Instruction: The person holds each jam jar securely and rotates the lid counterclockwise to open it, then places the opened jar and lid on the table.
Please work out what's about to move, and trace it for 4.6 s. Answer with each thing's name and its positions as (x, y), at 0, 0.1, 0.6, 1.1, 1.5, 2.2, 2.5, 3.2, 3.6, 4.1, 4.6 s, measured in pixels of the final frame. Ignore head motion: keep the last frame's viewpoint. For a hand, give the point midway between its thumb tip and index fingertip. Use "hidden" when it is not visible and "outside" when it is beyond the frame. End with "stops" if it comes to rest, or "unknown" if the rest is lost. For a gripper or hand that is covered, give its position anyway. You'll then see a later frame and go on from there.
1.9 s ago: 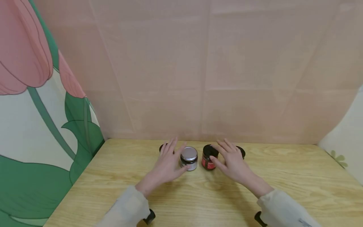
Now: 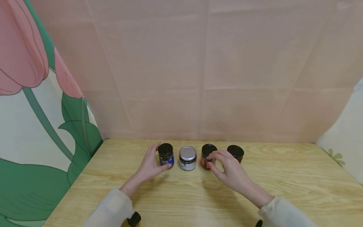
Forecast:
small jam jar with blue label: (167, 159) (167, 159) (166, 159) (166, 159) (166, 159) (167, 159) (167, 163) (173, 172) (182, 177) (186, 176) (188, 177)
black lid with white inside: (166, 149) (166, 149) (165, 149) (165, 149) (165, 149) (166, 149) (168, 153) (178, 162) (190, 169) (196, 168) (202, 171)
left hand: (172, 154) (172, 155) (172, 159) (173, 160) (174, 159) (175, 161) (176, 165) (181, 175) (190, 181) (194, 178) (197, 178)
right hand: (215, 162) (216, 162) (216, 163) (216, 165) (216, 165) (216, 166) (217, 166) (216, 167) (211, 169) (208, 169) (208, 169)

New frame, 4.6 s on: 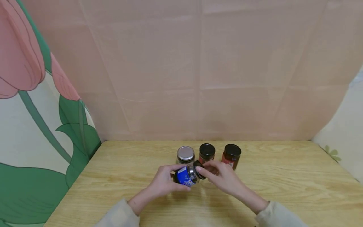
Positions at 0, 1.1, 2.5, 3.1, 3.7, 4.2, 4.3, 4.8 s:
black lid with white inside: (199, 170) (202, 172) (201, 170) (201, 171) (201, 172) (202, 168) (203, 167) (205, 164)

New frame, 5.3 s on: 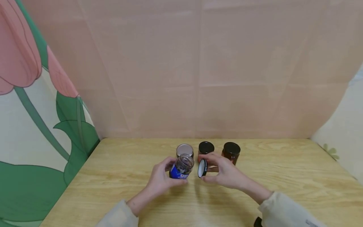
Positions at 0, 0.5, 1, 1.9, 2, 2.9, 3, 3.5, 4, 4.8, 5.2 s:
small jam jar with blue label: (181, 168) (175, 163) (172, 160) (164, 155) (163, 156) (161, 153) stops
black lid with white inside: (202, 168) (199, 171) (194, 174) (178, 180) (176, 180) (163, 181) (163, 182) (160, 182) stops
left hand: (190, 172) (183, 168) (180, 163) (173, 159) (172, 158) (169, 156) (169, 156) (169, 154) (169, 154) (166, 149) (171, 144)
right hand: (206, 168) (203, 173) (197, 176) (182, 181) (181, 181) (170, 183) (170, 183) (167, 184) (166, 184) (181, 180) (191, 170)

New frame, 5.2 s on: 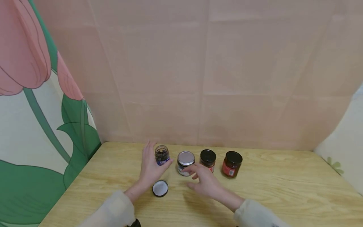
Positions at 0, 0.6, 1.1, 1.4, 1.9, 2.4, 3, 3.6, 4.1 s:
silver jar lid: (186, 158) (186, 158) (186, 158) (186, 158) (186, 158) (186, 158) (186, 158) (190, 159) (194, 163)
left hand: (172, 150) (185, 153) (194, 158) (193, 159) (192, 161) (193, 166) (194, 166) (196, 166) (197, 169)
right hand: (192, 178) (202, 169) (209, 165) (212, 165) (214, 167) (212, 167) (211, 163) (201, 161) (198, 164)

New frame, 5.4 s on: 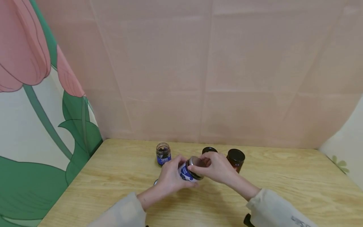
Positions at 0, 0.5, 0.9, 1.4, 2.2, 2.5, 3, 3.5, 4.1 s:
wide jam jar with white and blue label: (189, 172) (189, 174) (190, 175) (190, 177) (188, 178) (187, 177) (186, 174) (183, 169) (183, 168)
silver jar lid: (196, 166) (197, 168) (199, 169) (198, 173) (197, 173) (197, 172) (201, 168) (205, 176) (201, 190)
left hand: (200, 174) (200, 176) (201, 178) (199, 179) (198, 180) (197, 180) (195, 177) (191, 169) (192, 167)
right hand: (201, 166) (200, 167) (202, 168) (202, 171) (201, 174) (201, 173) (203, 167) (208, 176) (206, 192)

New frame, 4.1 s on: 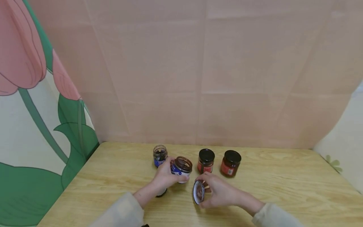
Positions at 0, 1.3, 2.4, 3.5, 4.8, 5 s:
wide jam jar with white and blue label: (181, 170) (183, 167) (185, 164) (184, 163) stops
silver jar lid: (199, 192) (197, 192) (186, 191) (182, 190) stops
left hand: (189, 169) (190, 167) (193, 164) (190, 162) (207, 156) (211, 156)
right hand: (204, 193) (203, 193) (192, 195) (194, 189) (220, 161) (221, 161)

